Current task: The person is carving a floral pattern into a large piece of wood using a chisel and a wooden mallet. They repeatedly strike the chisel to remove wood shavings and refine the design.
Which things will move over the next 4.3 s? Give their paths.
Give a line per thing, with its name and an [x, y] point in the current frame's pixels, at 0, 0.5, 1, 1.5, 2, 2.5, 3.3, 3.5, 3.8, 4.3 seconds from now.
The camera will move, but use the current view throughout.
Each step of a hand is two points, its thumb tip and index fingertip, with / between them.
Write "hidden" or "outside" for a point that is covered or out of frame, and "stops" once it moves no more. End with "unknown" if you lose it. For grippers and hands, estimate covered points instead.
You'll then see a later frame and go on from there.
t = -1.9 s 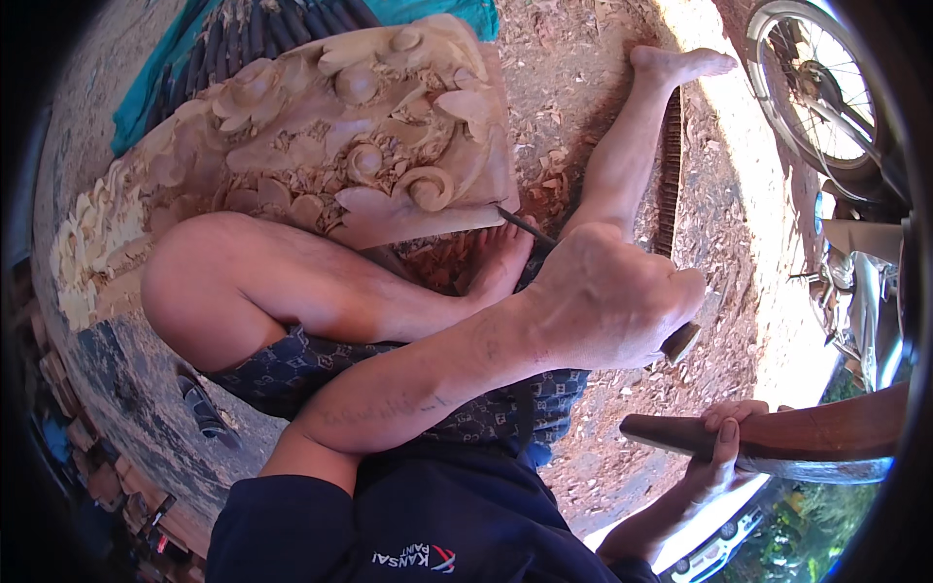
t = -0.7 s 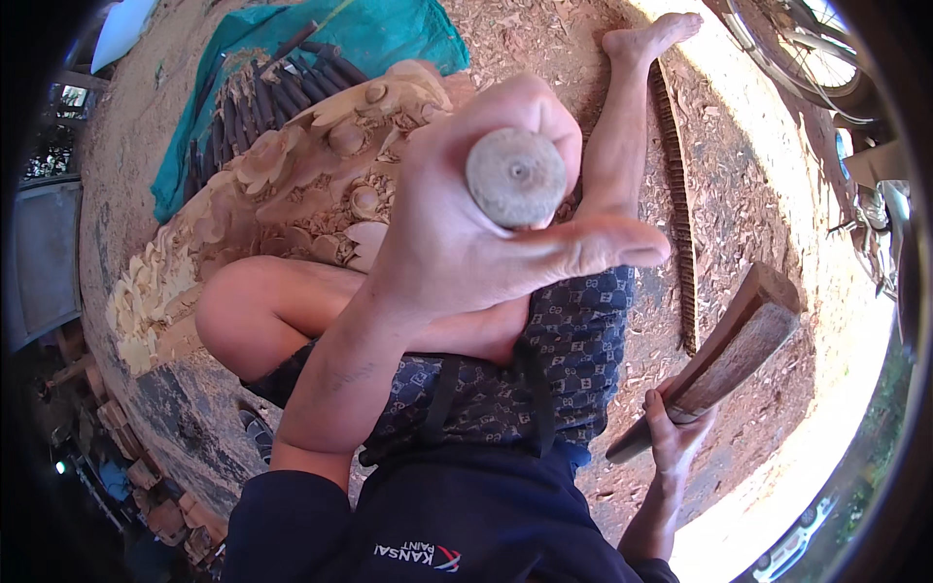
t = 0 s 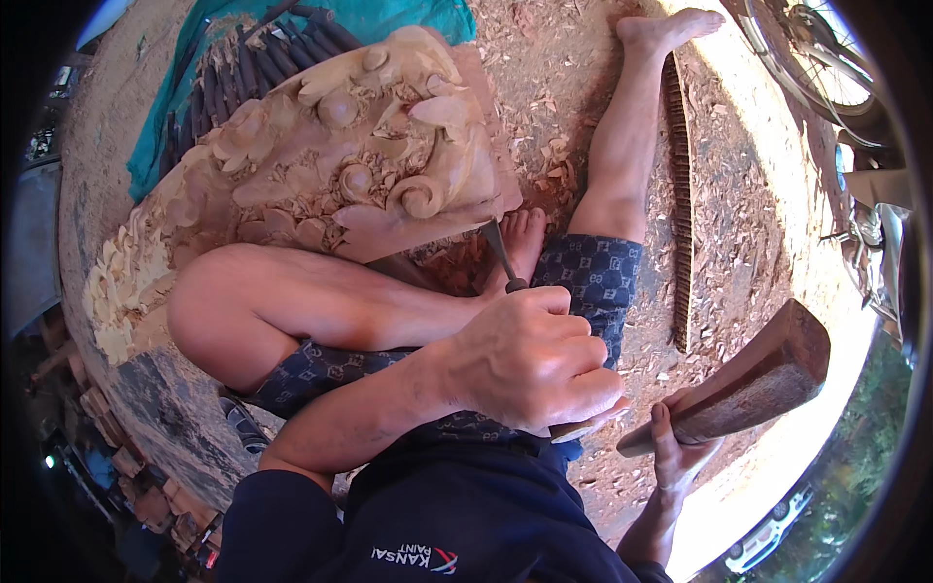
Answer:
wooden mallet: [741, 391] [746, 392] [753, 400] [752, 400] [745, 486] [683, 368] [734, 406] [741, 389] [609, 295] [609, 296]
chisel with pale-ended wooden handle: [534, 328] [535, 320] [538, 319] [540, 319] [555, 312] [552, 308] [554, 315] [578, 308] [442, 147] [441, 141]
left hand: [615, 395]/[558, 389] [602, 396]/[585, 382] [600, 393]/[585, 382] [617, 390]/[566, 385] [625, 365]/[606, 357] [617, 366]/[608, 353] [624, 374]/[606, 371] [663, 344]/[619, 336] [560, 104]/[503, 168] [513, 76]/[485, 151]
right hand: [656, 406]/[671, 401] [655, 407]/[674, 402] [659, 411]/[689, 396] [658, 414]/[685, 401] [670, 415]/[699, 409] [647, 401]/[693, 390] [651, 399]/[673, 393] [648, 395]/[667, 386] [592, 353]/[619, 321] [589, 345]/[617, 310]

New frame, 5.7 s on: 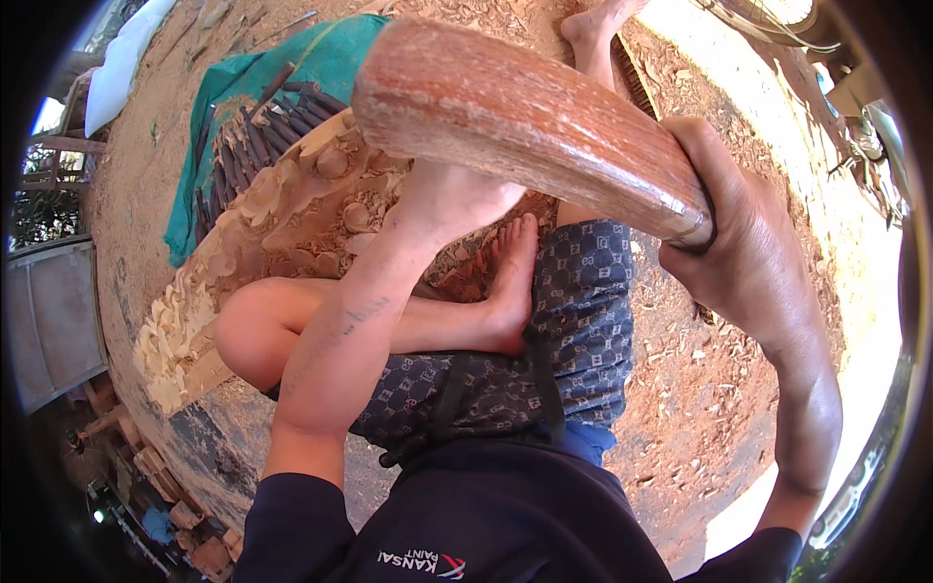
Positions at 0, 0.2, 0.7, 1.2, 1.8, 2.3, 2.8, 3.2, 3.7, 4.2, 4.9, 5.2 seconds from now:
wooden mallet: [547, 138] [675, 126] [748, 150] [682, 112] [635, 248] [708, 225] [812, 221] [821, 164] [689, 212] [623, 276] [624, 272] [785, 266]
chisel with pale-ended wooden handle: hidden [467, 121] [434, 116] [526, 107] [460, 99] [477, 121] [512, 131] [503, 136] [556, 116] [499, 56] [509, 152] [571, 156]
left hand: [549, 139]/[553, 131] [547, 94]/[523, 131] [497, 70]/[474, 119] [570, 100]/[551, 108] [479, 35]/[484, 40] [524, 104]/[514, 119] [562, 134]/[550, 138] [554, 140]/[541, 140] [619, 104]/[578, 123] [582, 62]/[543, 63] [583, 157]/[523, 177] [611, 204]/[601, 195]
right hand: [665, 224]/[673, 123] [678, 239]/[711, 142] [702, 245]/[744, 162] [724, 222]/[738, 131] [638, 321]/[660, 262] [669, 309]/[698, 257] [836, 159]/[836, 114] [737, 185]/[749, 114] [650, 278]/[677, 236] [610, 320]/[631, 282] [609, 321]/[629, 281] [720, 279]/[748, 230]

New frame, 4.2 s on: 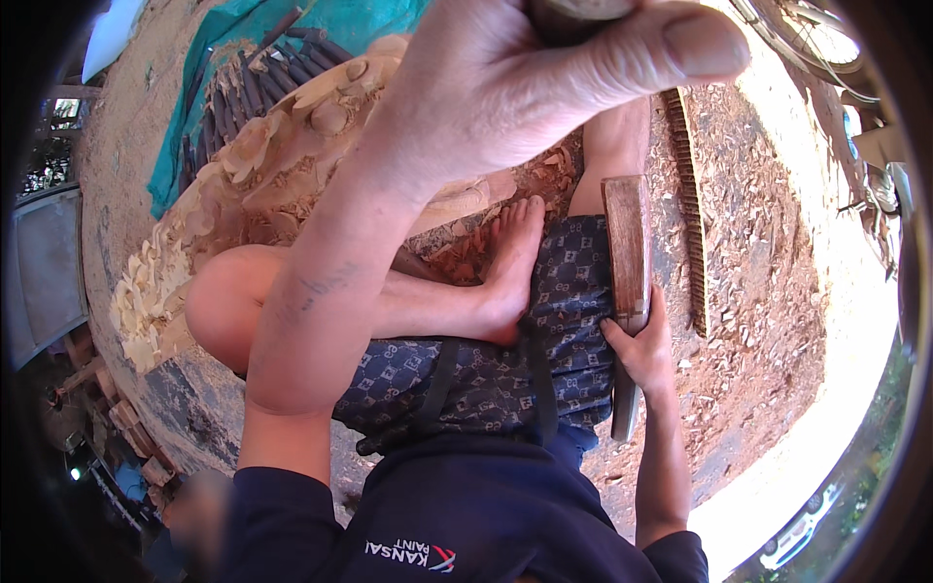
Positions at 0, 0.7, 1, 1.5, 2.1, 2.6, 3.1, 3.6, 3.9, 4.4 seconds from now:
wooden mallet: [628, 277] [630, 273] [803, 310] [709, 182] [778, 221] [808, 239] [804, 239] [825, 243] [720, 176] [694, 217]
chisel with pale-ended wooden handle: [571, 17] [548, 133] [615, 147] [565, 118] [545, 75] [534, 78] [540, 75] [583, 78] [584, 87] [592, 66]
left hand: [678, 53]/[624, 39] [636, 159]/[560, 167] [650, 214]/[641, 201] [603, 168]/[622, 142] [644, 112]/[580, 134] [619, 101]/[553, 122] [621, 98]/[563, 119] [638, 121]/[606, 124] [706, 109]/[666, 129] outside
right hand: [608, 320]/[635, 283] [607, 322]/[633, 282] [735, 307]/[773, 263] [720, 298]/[779, 230] [700, 306]/[741, 273] [714, 314]/[748, 292] [711, 310]/[742, 291] [731, 290]/[781, 231] [712, 286]/[760, 218] [661, 291]/[694, 241]

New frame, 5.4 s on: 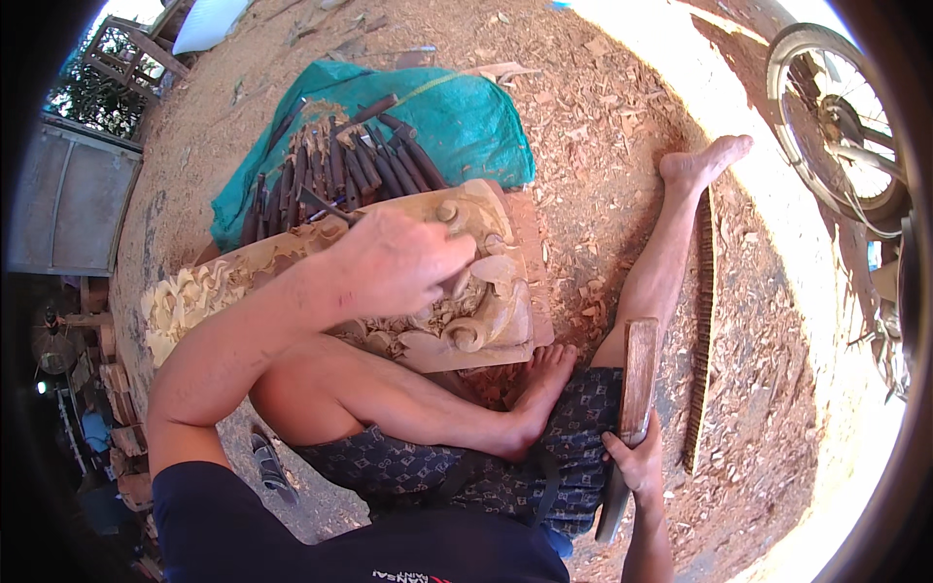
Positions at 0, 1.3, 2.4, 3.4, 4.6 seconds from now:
wooden mallet: [636, 401] [633, 390] [581, 516] [588, 489] [601, 507]
chisel with pale-ended wooden handle: [372, 233] [438, 138] stops
flat chisel with dark handle: hidden hidden [532, 416] [531, 400] [549, 403]
left hand: [441, 279]/[442, 267] [385, 205]/[399, 204] [540, 470]/[532, 462] [529, 449]/[530, 441] [558, 440]/[556, 434]
right hand: [605, 434]/[628, 411] [603, 428]/[626, 406] [618, 502]/[614, 502] [630, 476]/[622, 470] [630, 469]/[641, 459]

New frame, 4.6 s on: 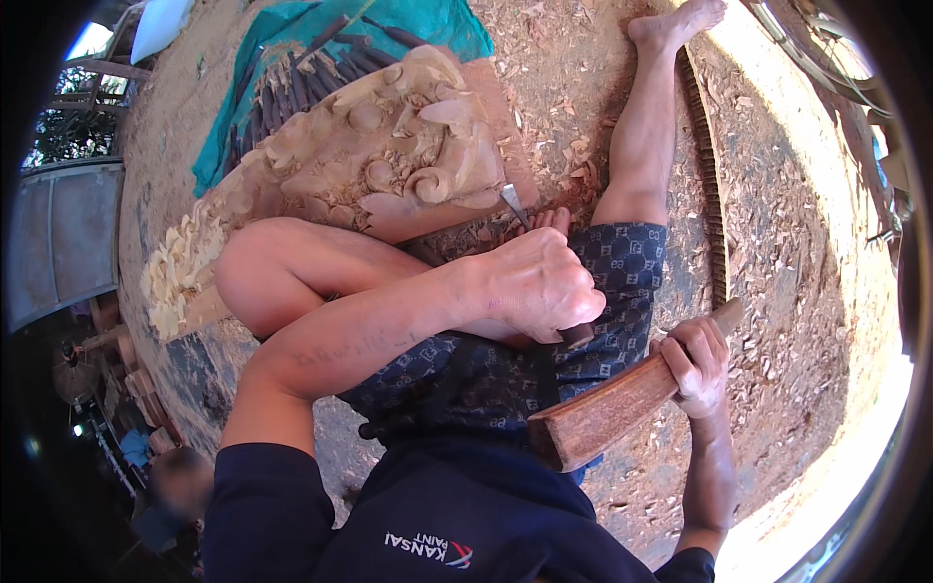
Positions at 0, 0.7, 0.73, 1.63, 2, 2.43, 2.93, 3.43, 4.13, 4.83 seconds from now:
wooden mallet: [627, 398] [629, 408] [606, 363] [622, 405] [595, 383] [621, 361] [618, 364] [613, 365] [693, 399] [745, 335]
flat chisel with dark handle: [547, 265] [559, 260] [556, 257] [536, 281] [539, 274] [544, 268] [548, 268] [549, 265] [507, 238] [417, 154]
left hand: [564, 313]/[559, 303] [581, 304]/[574, 295] [586, 304]/[577, 293] [555, 340]/[545, 324] [561, 333]/[551, 318] [569, 319]/[559, 313] [567, 313]/[562, 306] [569, 306]/[567, 298] [601, 287]/[543, 285] [441, 103]/[433, 149]
right hand: [656, 349]/[666, 329] [633, 361]/[657, 336] [628, 360]/[653, 332] [605, 401]/[641, 369] [631, 371]/[640, 347] [651, 352]/[656, 331] [648, 342]/[655, 318] [639, 340]/[650, 318] [658, 330]/[683, 319] [683, 297]/[713, 286]

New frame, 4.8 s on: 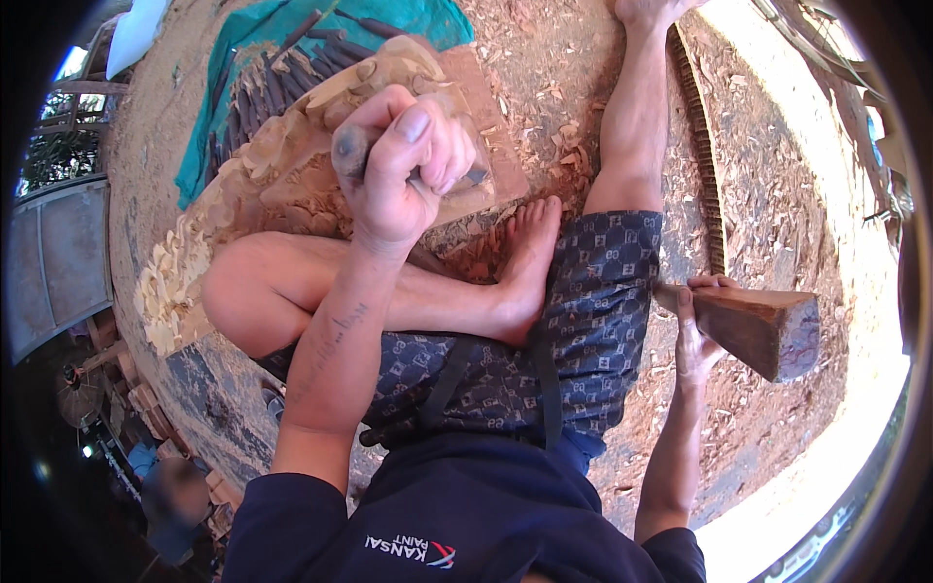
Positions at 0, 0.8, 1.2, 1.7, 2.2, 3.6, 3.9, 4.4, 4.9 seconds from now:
wooden mallet: [746, 324] [793, 133] [582, 149] [676, 117] [633, 100] [580, 115] [556, 111] [650, 244] [730, 237]
flat chisel with dark handle: [394, 163] [439, 113] [431, 117] [420, 121] [458, 83] [444, 156] [432, 169] [439, 81] [590, 171]
left hand: [415, 106]/[410, 156] [500, 64]/[484, 105] [513, 131]/[521, 146] [473, 61]/[448, 111] [514, 46]/[495, 80] [508, 148]/[509, 113] [504, 162]/[502, 118] [415, 32]/[431, 15] [666, 170]/[657, 123]
right hand: [682, 286]/[712, 274] [738, 186]/[812, 65] [703, 248]/[693, 99] [719, 224]/[788, 95] [723, 203]/[739, 58] [709, 262]/[693, 113] [688, 269]/[685, 125] [639, 301]/[679, 229] [703, 287]/[743, 238]

